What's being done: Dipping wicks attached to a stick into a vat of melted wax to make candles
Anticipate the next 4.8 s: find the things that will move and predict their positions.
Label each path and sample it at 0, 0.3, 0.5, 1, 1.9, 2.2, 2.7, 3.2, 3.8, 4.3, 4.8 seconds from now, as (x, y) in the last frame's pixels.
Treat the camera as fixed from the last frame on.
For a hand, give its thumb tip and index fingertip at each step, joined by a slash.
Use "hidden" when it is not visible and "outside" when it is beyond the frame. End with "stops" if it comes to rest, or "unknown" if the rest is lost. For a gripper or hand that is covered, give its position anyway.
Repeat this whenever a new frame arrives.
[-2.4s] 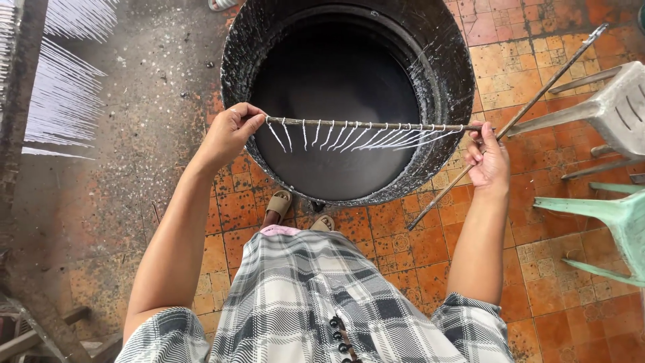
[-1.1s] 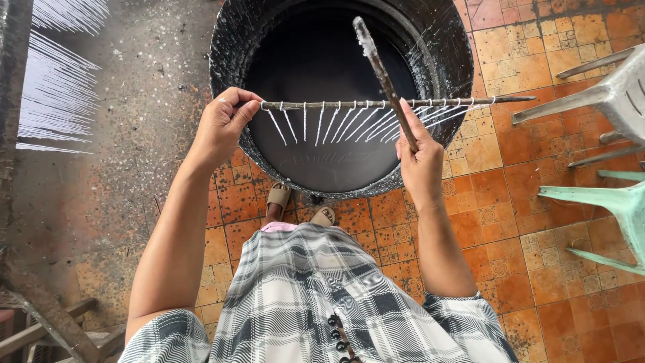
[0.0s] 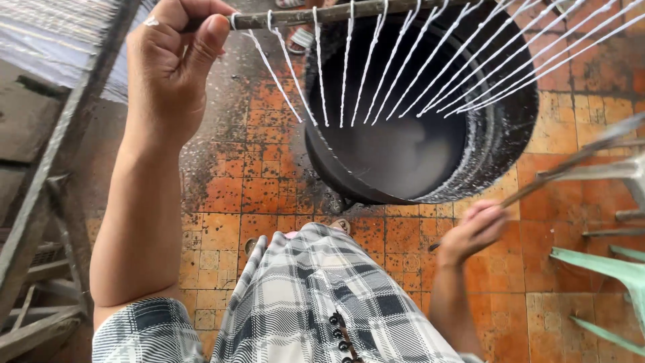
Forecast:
wooden rod with waxed white wicks: (428, 3) (257, 38) (127, 70) outside outside outside outside outside outside outside outside
wax-tipped bamboo stick: (549, 175) (351, 184) (291, 185) (220, 189) outside outside outside (42, 58) (35, 61) (48, 22) outside
left hand: (221, 19)/(229, 18) outside/(2, 96) outside outside outside outside outside outside outside outside outside
right hand: (498, 209)/(478, 214) (351, 214)/(347, 214) (297, 211)/(298, 212) (232, 203)/(242, 206) outside outside outside (40, 78)/(43, 76) (35, 75)/(37, 74) (49, 34)/(57, 31) outside

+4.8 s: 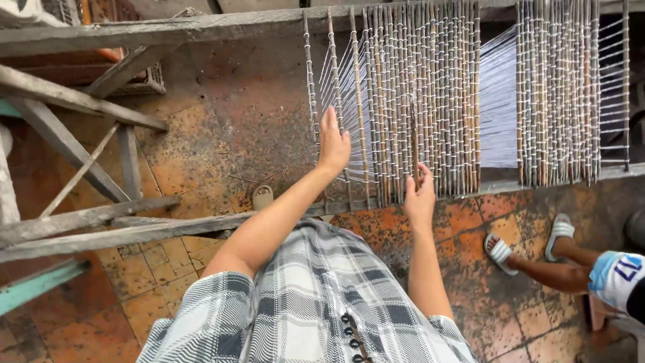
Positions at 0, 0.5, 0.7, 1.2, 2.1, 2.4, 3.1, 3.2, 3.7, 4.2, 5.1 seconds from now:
wooden rod with waxed white wicks: (313, 111) (313, 111) (313, 111) (313, 111) (317, 115) (319, 113) (341, 112) (345, 113) (350, 115) (350, 109) (350, 109)
wax-tipped bamboo stick: (415, 161) (418, 160) (416, 161) (411, 164) (394, 160) (396, 164) (400, 174) (400, 175) (399, 174) (422, 163) (213, 157)
wooden rod with waxed white wicks: (339, 106) (349, 104) (363, 104) (360, 112) (365, 110) (365, 110) (365, 110) (365, 110) (365, 110) (365, 110) hidden
left hand: (345, 135)/(331, 107) (358, 130)/(345, 105) (363, 130)/(358, 103) (361, 126)/(356, 104) (327, 150)/(317, 135) (325, 148)/(319, 133) (346, 144)/(339, 129) (349, 144)/(342, 128) (355, 145)/(349, 129) (342, 151)/(340, 144) (209, 163)/(211, 166)
right hand: (410, 179)/(418, 166) (411, 173)/(421, 159) (410, 173)/(420, 159) (403, 175)/(418, 158) (387, 174)/(395, 159) (392, 178)/(400, 166) (393, 187)/(401, 175) (393, 188)/(401, 175) (393, 189)/(402, 176) (418, 173)/(417, 160) (312, 184)/(330, 170)

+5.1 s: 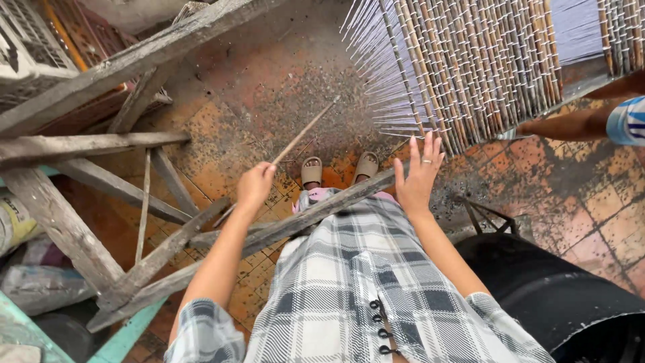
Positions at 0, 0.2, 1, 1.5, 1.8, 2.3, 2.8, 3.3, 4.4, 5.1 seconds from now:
wax-tipped bamboo stick: (277, 161) (297, 151) (313, 131) (304, 115) (319, 93) (276, 130) (443, 253) outside outside outside
left hand: (277, 170)/(277, 171) (297, 155)/(295, 157) (313, 133)/(310, 136) (296, 129)/(297, 133) (313, 105)/(313, 109) (264, 143)/(274, 145) (408, 262)/(410, 256) outside outside outside
right hand: (394, 159)/(412, 138) (385, 161)/(414, 139) (398, 153)/(426, 135) (400, 157)/(423, 139) (399, 158)/(420, 139) (402, 171)/(429, 152) (483, 311)/(516, 303) outside outside outside

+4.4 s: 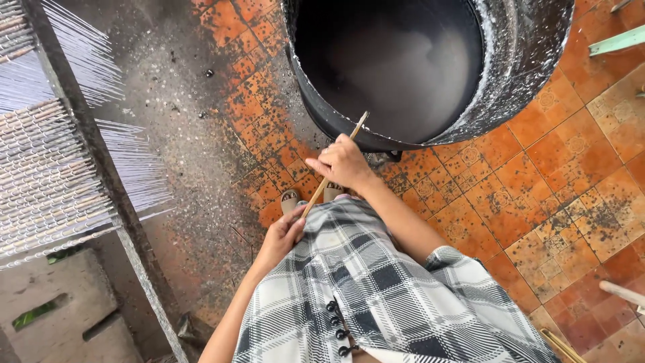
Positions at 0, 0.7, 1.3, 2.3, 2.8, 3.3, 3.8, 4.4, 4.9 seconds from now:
wax-tipped bamboo stick: (331, 173) (327, 170) (300, 166) (311, 117) (305, 29) outside outside outside outside
left hand: (301, 220)/(306, 206) (305, 210)/(311, 198) (283, 218)/(287, 205) (294, 173)/(295, 161) (272, 83)/(278, 75) (269, 21)/(276, 15) (276, 0)/outside outside outside
right hand: (308, 160)/(326, 170) (305, 151)/(324, 160) (345, 121)/(344, 110) (505, 65)/(501, 54) (499, 72)/(501, 54) (389, 100)/(400, 114) (360, 83)/(375, 93) (338, 97)/(333, 94) (412, 71)/(408, 63)

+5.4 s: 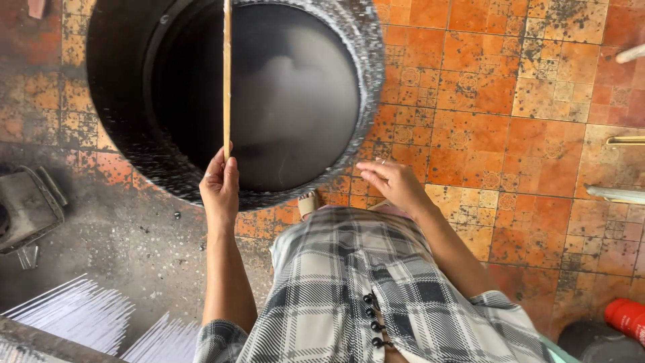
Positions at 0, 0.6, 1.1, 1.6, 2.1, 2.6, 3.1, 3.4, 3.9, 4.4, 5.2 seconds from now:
wax-tipped bamboo stick: (228, 86) (581, 121) outside outside outside outside outside outside outside outside outside
left hand: (232, 160)/(230, 146) (544, 152)/(532, 149) outside/(639, 52) outside outside outside outside outside outside outside outside
right hand: (363, 176)/(358, 169) (569, 201)/(591, 174) outside outside outside outside outside outside outside outside outside

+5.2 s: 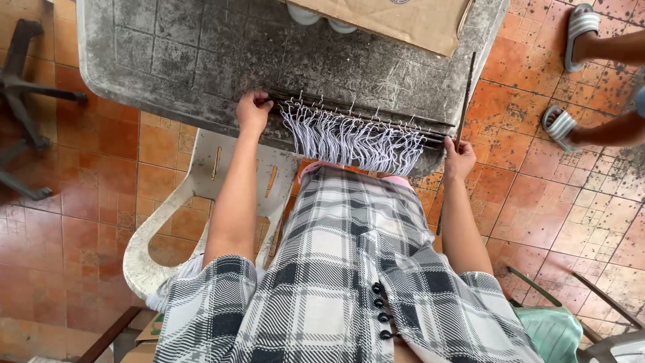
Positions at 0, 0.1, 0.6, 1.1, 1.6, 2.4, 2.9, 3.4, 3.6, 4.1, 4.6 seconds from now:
left hand: (270, 102)/(265, 99) (271, 103)/(262, 95) (274, 98)/(266, 100) (268, 107)/(260, 106) (269, 105)/(263, 108) (267, 107)/(262, 103) (270, 107)/(264, 104) (263, 91)/(258, 91) (263, 109)/(258, 111) (269, 110)/(263, 104) (265, 107)/(256, 106)
right hand: (444, 137)/(451, 140) (447, 137)/(453, 140) (446, 133)/(452, 134) (447, 140)/(453, 142) (449, 143)/(453, 147) (448, 146)/(450, 145) (447, 142)/(451, 140) (455, 136)/(458, 138) (451, 149)/(454, 152) (448, 148)/(451, 146) (453, 154)/(455, 154)

